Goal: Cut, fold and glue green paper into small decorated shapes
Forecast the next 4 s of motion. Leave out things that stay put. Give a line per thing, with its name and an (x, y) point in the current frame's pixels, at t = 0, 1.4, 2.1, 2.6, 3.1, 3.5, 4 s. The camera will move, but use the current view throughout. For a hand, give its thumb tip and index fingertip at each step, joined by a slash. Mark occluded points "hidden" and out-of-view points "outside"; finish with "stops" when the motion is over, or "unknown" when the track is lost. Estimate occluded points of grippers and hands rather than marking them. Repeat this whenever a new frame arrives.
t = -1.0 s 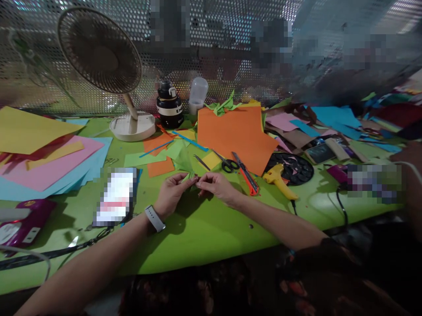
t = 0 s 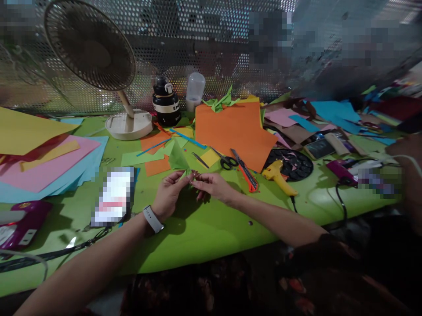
folded green paper shape: (180, 162) (183, 165) (182, 163) (185, 163) (200, 170) (185, 156) (185, 165)
right hand: (190, 183)/(193, 187) (187, 197)/(193, 194) (191, 185)/(194, 191) (193, 187)/(199, 192) (201, 175)/(208, 180) (206, 168)/(211, 175) (194, 186)/(199, 189)

